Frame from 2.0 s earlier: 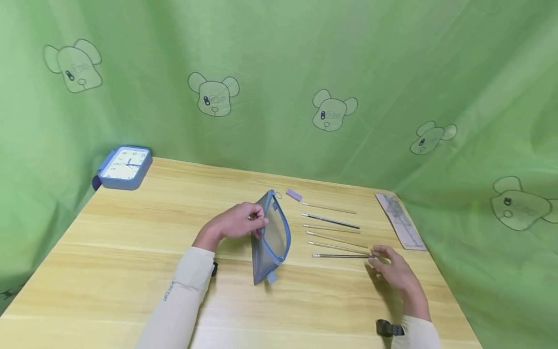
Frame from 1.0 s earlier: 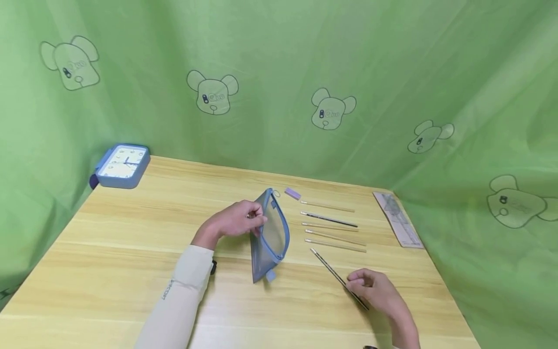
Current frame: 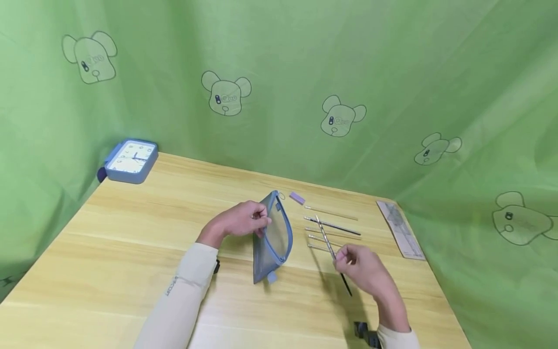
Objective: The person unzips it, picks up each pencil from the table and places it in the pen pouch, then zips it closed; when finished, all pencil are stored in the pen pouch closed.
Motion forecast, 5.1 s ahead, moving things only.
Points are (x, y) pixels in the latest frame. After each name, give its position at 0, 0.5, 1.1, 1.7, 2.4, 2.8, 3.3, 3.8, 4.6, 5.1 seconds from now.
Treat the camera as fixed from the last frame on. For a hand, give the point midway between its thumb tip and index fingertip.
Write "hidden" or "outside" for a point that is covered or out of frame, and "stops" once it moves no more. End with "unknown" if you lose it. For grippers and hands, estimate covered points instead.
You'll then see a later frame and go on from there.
black brush pencil: (334, 256) (304, 244) (279, 230) hidden hidden hidden hidden hidden hidden hidden
light wooden brush pencil: (328, 250) (328, 250) (328, 250) (328, 250) (337, 249) (326, 252) (317, 256) (305, 263) (310, 259) (315, 239)
right hand: (348, 264) (320, 245) (294, 227) (363, 232) (377, 252) (367, 257) (343, 260) (319, 268) (326, 267) (334, 248)

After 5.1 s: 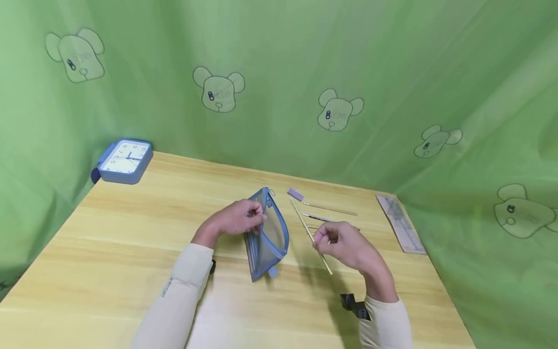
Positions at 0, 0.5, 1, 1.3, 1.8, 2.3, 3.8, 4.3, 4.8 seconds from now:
light wooden brush pencil: (311, 238) (281, 234) hidden hidden hidden hidden hidden hidden hidden
light wooden brush pencil: (340, 236) (340, 236) (340, 236) (340, 236) (340, 236) (343, 241) (344, 254) (338, 255) (338, 238)
right hand: (331, 246) (298, 237) (313, 227) (354, 226) (384, 238) (369, 239) (354, 258) (347, 258) (343, 241)

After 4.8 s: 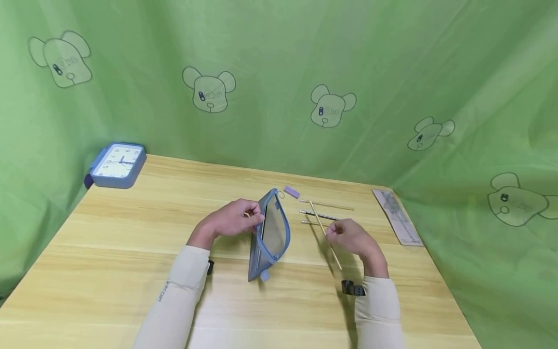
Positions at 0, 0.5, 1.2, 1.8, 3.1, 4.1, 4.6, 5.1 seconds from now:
blue mesh pen pouch: (269, 235) (270, 235) (274, 250) (274, 239) stops
light wooden brush pencil: (325, 236) (317, 237) (290, 249) hidden hidden hidden hidden hidden
thin wooden brush pencil: (316, 224) (316, 224) (316, 224) (316, 224) (316, 224) (316, 224) (347, 225) (343, 225)
left hand: (274, 221) (276, 221) (284, 232) (278, 224) stops
right hand: (339, 237) (325, 238) (298, 239) (304, 228) (376, 230) (370, 232) (367, 229) (367, 226)

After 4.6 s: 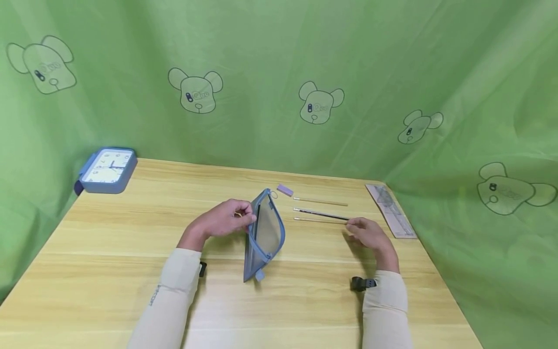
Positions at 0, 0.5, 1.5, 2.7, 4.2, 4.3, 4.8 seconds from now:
thin wooden brush pencil: (323, 221) (320, 222) (310, 231) (302, 232) hidden hidden hidden
right hand: (360, 224) (360, 222) (341, 235) (329, 239) (292, 235) (299, 231) (354, 215)

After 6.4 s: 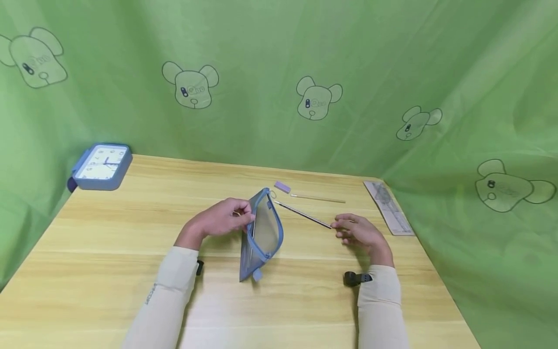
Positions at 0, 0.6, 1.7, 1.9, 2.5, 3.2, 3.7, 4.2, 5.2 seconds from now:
dark blue brush pencil: (306, 215) (301, 217) (294, 222) (294, 219) (297, 221) (266, 236) hidden hidden hidden
right hand: (350, 218) (336, 223) (319, 234) (321, 233) (337, 241) (290, 239) (285, 243) (334, 210) (350, 200)

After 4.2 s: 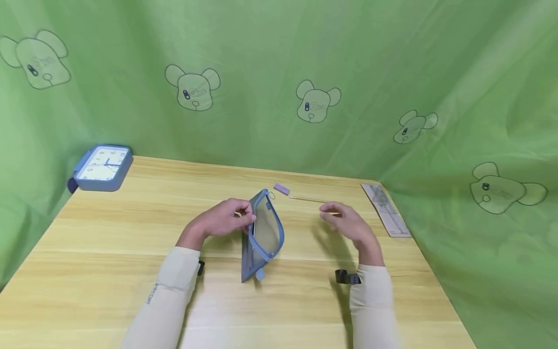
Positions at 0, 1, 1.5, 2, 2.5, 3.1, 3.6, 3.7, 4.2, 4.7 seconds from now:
yellow wooden brush pencil: (316, 201) (316, 202) (310, 227) (314, 224) (328, 211) (324, 212) (301, 221) (294, 228) (269, 225) (265, 228)
right hand: (333, 211) (349, 202) (343, 220) (350, 232) (347, 224) (345, 226) (337, 239) (331, 240) (298, 234) (288, 234)

